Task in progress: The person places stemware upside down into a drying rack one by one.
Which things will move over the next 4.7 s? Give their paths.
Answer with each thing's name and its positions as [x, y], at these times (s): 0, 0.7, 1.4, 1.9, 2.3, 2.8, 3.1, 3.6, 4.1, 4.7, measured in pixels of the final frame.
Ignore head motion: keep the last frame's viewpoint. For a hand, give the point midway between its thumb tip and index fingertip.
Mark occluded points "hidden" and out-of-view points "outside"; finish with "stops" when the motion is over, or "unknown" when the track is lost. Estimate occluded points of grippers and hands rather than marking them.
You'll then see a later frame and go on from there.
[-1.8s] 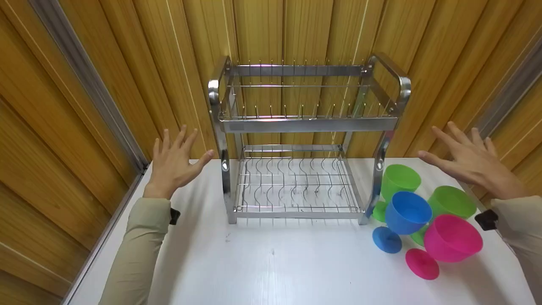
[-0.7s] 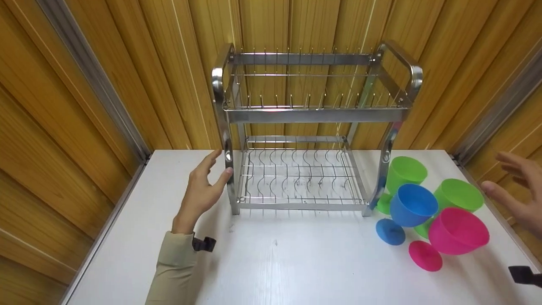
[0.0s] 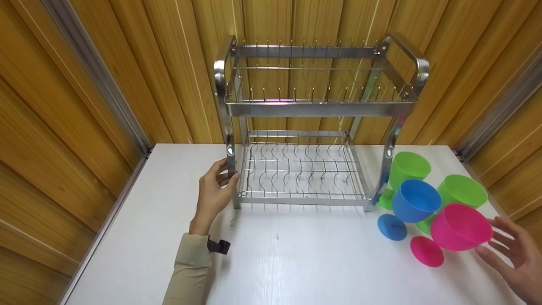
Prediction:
pink plastic goblet: [454, 231] [454, 231] [453, 233] [467, 229] [454, 217] [394, 206] [374, 209] [348, 207] [331, 205] [321, 204]
left hand: [239, 170] [241, 173] [241, 174] [238, 171] [240, 169] [274, 184] [292, 196] [309, 206] [312, 208] [307, 209]
right hand: [488, 230] [443, 238] [437, 243] [453, 238] [451, 228] [412, 221] [396, 221] [374, 210] [355, 208] [347, 206]

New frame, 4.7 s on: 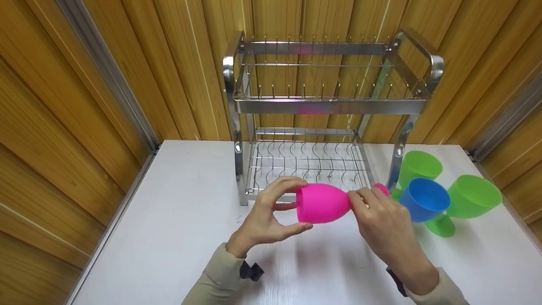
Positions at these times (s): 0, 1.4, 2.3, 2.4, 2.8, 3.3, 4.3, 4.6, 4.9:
pink plastic goblet: [329, 203] [326, 189] [330, 191] [330, 188] [312, 174] [283, 158] [263, 147] stops
left hand: [314, 207] [307, 194] [297, 189] [285, 181] [243, 164] [245, 168] stops
right hand: [355, 205] [358, 183] [362, 178] [360, 175] [329, 158] [289, 142] [267, 135] stops

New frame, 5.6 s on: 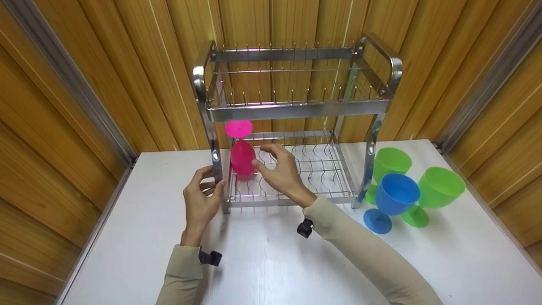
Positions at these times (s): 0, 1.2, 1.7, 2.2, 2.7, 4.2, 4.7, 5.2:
blue plastic goblet: [394, 199] [394, 199] [394, 199] [394, 199] [392, 196] [375, 174] [340, 178] [318, 198]
left hand: [224, 177] [225, 178] [226, 178] [225, 178] [226, 179] [222, 174] [253, 182] [289, 201]
right hand: [260, 158] [344, 232] [391, 227] [397, 216] [392, 210] [381, 186] [363, 185] [345, 197]

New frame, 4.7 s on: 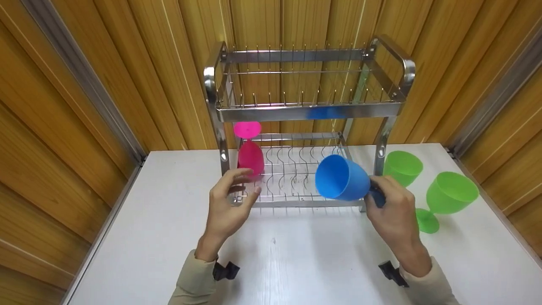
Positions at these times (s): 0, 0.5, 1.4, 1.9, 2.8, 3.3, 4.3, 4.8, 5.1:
blue plastic goblet: [349, 181] [327, 201] [317, 211] [304, 201] [314, 200] [317, 203] [317, 192] [304, 169] [293, 164]
left hand: [261, 183] [297, 204] [307, 215] [292, 205] [295, 201] [299, 204] [276, 190] [230, 171] [230, 172]
right hand: [372, 188] [354, 200] [344, 208] [334, 209] [345, 199] [354, 199] [348, 180] [319, 151] [303, 146]

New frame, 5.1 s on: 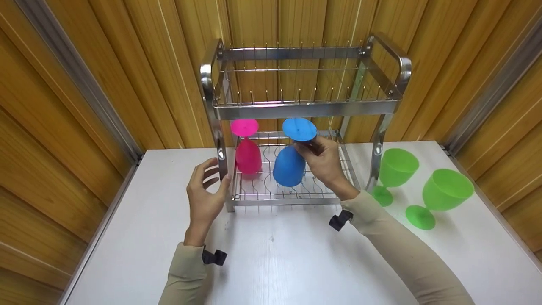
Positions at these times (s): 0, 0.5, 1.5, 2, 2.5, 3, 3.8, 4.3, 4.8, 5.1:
blue plastic goblet: [290, 162] [280, 153] [273, 150] stops
right hand: [300, 144] [285, 137] [278, 135] [277, 136] [279, 138] [283, 141] [329, 177] [398, 191] [434, 212] [446, 216]

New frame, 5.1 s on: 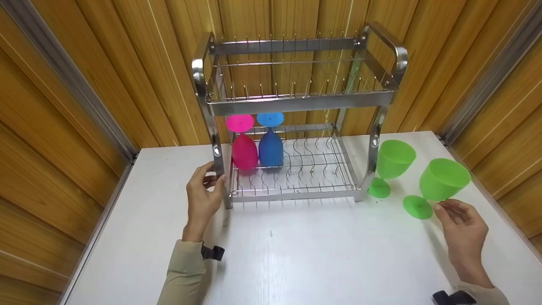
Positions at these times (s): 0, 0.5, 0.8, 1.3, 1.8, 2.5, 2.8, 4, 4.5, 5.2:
green plastic goblet: [440, 184] [440, 184] [440, 183] [440, 183] [443, 182] [452, 175] [433, 176] [348, 184] [323, 188] [306, 194]
left hand: [226, 172] [227, 172] [227, 172] [227, 172] [227, 172] [226, 172] [225, 170] [282, 190] [288, 194] [293, 198]
right hand: [443, 206] [436, 202] [429, 198] [427, 196] [431, 196] [437, 192] [430, 191] [376, 185] [353, 184] [337, 189]

